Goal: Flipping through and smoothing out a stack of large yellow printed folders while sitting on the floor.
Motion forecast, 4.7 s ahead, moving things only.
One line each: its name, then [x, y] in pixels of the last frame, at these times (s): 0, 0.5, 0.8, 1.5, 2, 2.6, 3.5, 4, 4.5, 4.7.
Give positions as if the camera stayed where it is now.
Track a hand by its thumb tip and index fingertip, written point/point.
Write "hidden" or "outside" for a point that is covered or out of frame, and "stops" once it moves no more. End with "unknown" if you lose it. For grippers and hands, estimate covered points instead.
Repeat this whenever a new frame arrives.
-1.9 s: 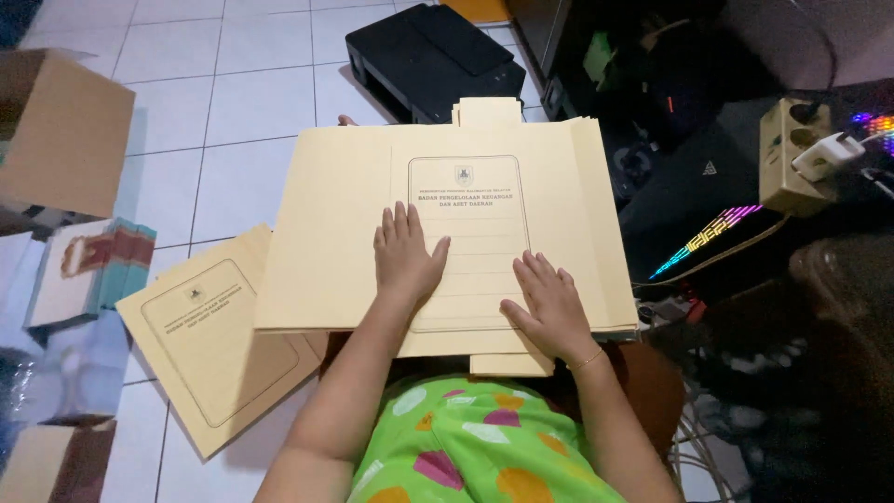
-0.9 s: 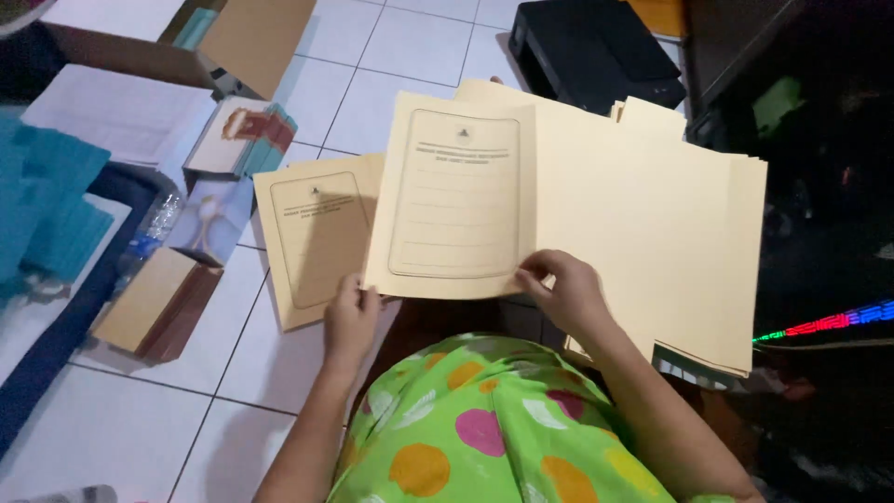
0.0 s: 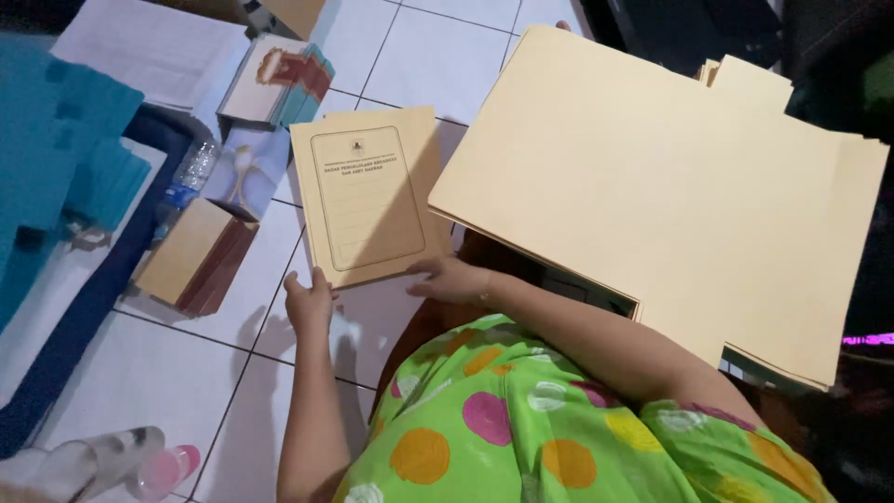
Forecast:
yellow printed folder: [657, 203] [657, 203] [672, 193] [644, 206] [669, 193] [674, 196] [632, 192] [630, 190] [631, 184] [636, 184]
left hand: [321, 270]/[298, 276] [617, 226]/[605, 175] [683, 252]/[661, 188] [658, 262]/[631, 202] [657, 258]/[630, 195] [657, 261]/[629, 199] [654, 263]/[627, 202] [707, 206]/[675, 148] [698, 212]/[668, 162] [674, 258]/[642, 202]
right hand: [410, 289]/[408, 271] [743, 305]/[769, 273] [762, 309]/[812, 290] [773, 175]/[814, 165] [746, 291]/[789, 274] [743, 333]/[840, 306] [753, 182]/[790, 169] [719, 310]/[755, 287] [716, 316]/[747, 289] [682, 363]/[728, 305]

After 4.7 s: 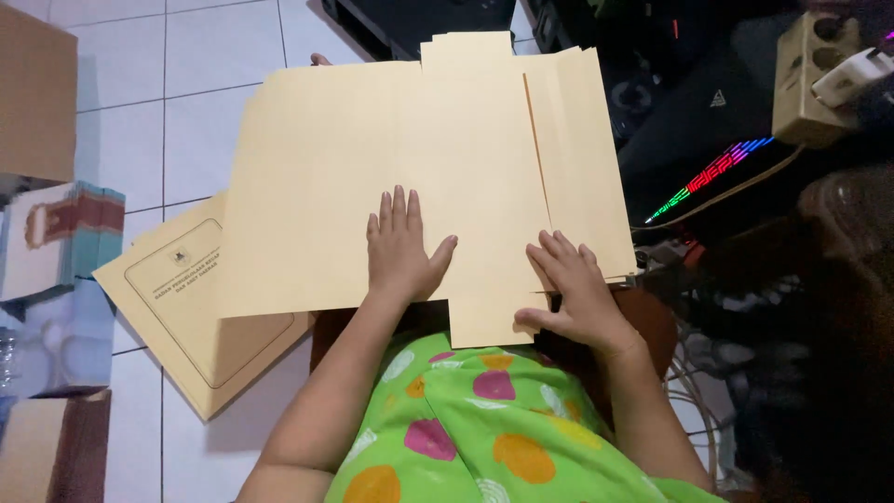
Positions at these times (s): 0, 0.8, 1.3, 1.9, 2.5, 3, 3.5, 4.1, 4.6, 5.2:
yellow printed folder: [391, 189] [394, 186] [395, 189] [384, 222] [386, 231] [383, 230] [379, 230] [369, 230] [405, 178] [442, 213]
left hand: [454, 237]/[412, 198] [432, 231]/[415, 196] [428, 228]/[414, 196] [425, 252]/[394, 220] [411, 77]/[399, 84] [489, 124]/[477, 99] [413, 192]/[380, 172] [184, 339]/[178, 337] [428, 267]/[405, 201] [445, 244]/[411, 199]
right hand: [515, 318]/[529, 248] [502, 250]/[515, 215] [474, 264]/[488, 229] [488, 234]/[522, 200] [484, 239]/[518, 199] [483, 242]/[518, 200] [484, 240]/[518, 200] [496, 240]/[510, 205] [510, 197]/[507, 187] [466, 185]/[485, 150]

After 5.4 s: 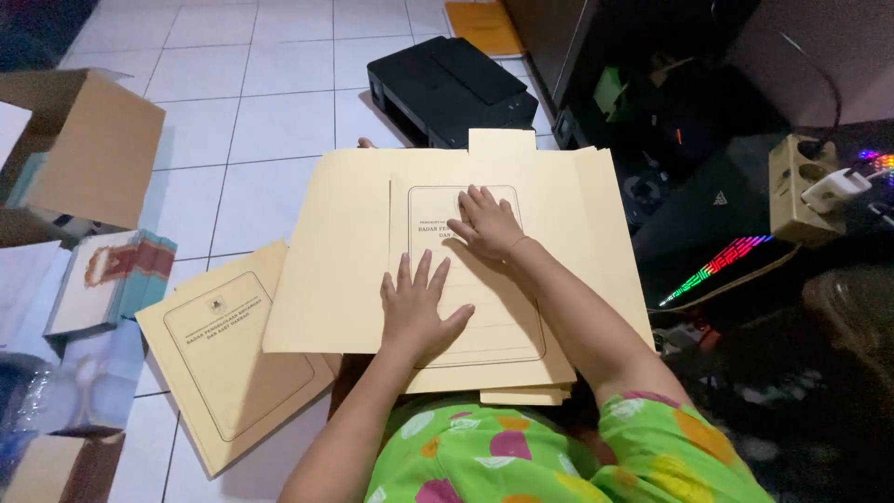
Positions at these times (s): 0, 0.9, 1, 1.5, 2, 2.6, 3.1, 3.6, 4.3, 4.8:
left hand: [476, 305]/[446, 264] [451, 292]/[443, 264] [445, 289]/[438, 263] [450, 293]/[437, 263] [451, 294]/[437, 266] [449, 294]/[436, 264] [480, 284]/[453, 248] [449, 207]/[416, 187] [516, 340]/[518, 288] [470, 227]/[433, 205]
right hand: [444, 221]/[458, 197] [464, 360]/[463, 318] [455, 300]/[452, 266] [493, 229]/[514, 206] [472, 365]/[480, 323] [489, 219]/[509, 196] [515, 344]/[524, 307] stops

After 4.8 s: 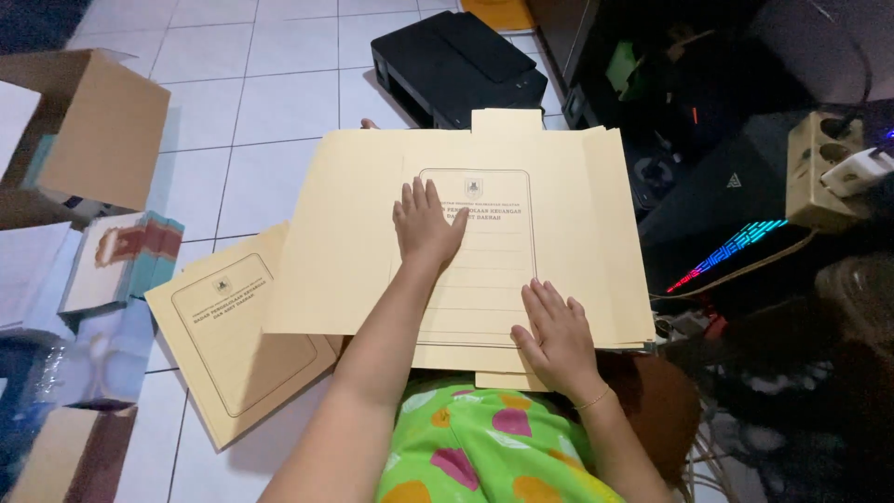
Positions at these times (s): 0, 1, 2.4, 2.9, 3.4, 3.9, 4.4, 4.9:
yellow printed folder: [476, 260] [474, 260] [471, 256] [299, 269] [202, 340] [222, 328] stops
yellow printed folder: [342, 232] [342, 232] [342, 232] [342, 232] [342, 232] [342, 232] [463, 232] [451, 251]
left hand: [466, 207]/[429, 185] [494, 198]/[471, 163] [385, 351]/[374, 339] [244, 400]/[238, 392] [181, 455]/[173, 455] [210, 379]/[181, 375] [478, 266]/[446, 218] [478, 287]/[442, 247]
right hand: [513, 326]/[522, 290] [513, 327]/[524, 289] [549, 351]/[566, 330] [400, 335]/[397, 275] [267, 363]/[277, 358] [304, 428]/[296, 404] [559, 275]/[595, 239] [549, 294]/[588, 264]

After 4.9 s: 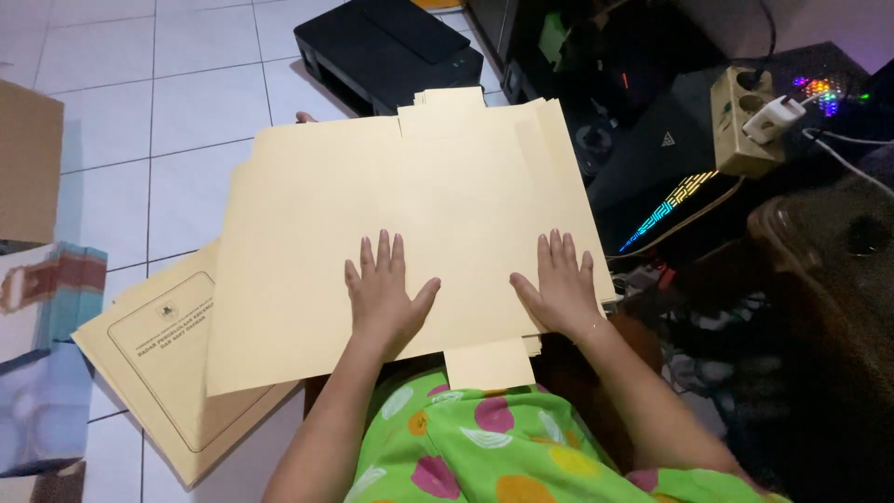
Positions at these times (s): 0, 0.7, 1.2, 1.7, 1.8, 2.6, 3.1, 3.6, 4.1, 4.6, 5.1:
yellow printed folder: [408, 245] [403, 236] [409, 236] [406, 237] [403, 238] [401, 246] [391, 240] [390, 234] [385, 238] [373, 259] [373, 257]
left hand: [441, 279]/[399, 243] [436, 276]/[394, 240] [436, 276]/[395, 240] [437, 277]/[396, 240] [437, 277]/[396, 240] [438, 281]/[397, 246] [436, 271]/[395, 236] [436, 260]/[395, 227] [426, 257]/[395, 228] [410, 273]/[382, 245] [402, 189]/[373, 158]
right hand: [510, 274]/[542, 240] [492, 225]/[519, 195] [537, 291]/[581, 265] [554, 284]/[569, 248] [551, 287]/[552, 264] [469, 158]/[498, 135] [529, 346]/[542, 289] [511, 378]/[523, 286] [486, 279]/[519, 245] [458, 292]/[470, 257] [478, 272]/[508, 232]

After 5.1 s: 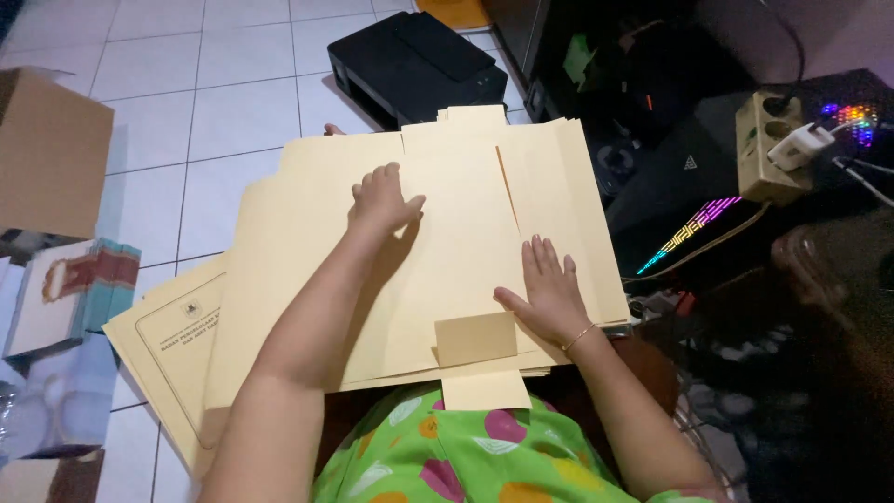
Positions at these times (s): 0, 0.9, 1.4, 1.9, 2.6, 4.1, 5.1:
yellow printed folder: [388, 265] [394, 270] [391, 265] [392, 263] [378, 261] [459, 250] [460, 246]
left hand: [421, 200]/[395, 169] [495, 174]/[478, 152] [408, 182]/[380, 167] [361, 317]/[321, 298] [176, 334]/[164, 333] [330, 289]/[290, 257] [449, 264]/[412, 232]
right hand: [491, 285]/[524, 247] [493, 280]/[525, 243] [492, 282]/[524, 245] [493, 286]/[525, 248] [498, 292]/[527, 247] [530, 286]/[528, 257] [484, 241]/[502, 211]

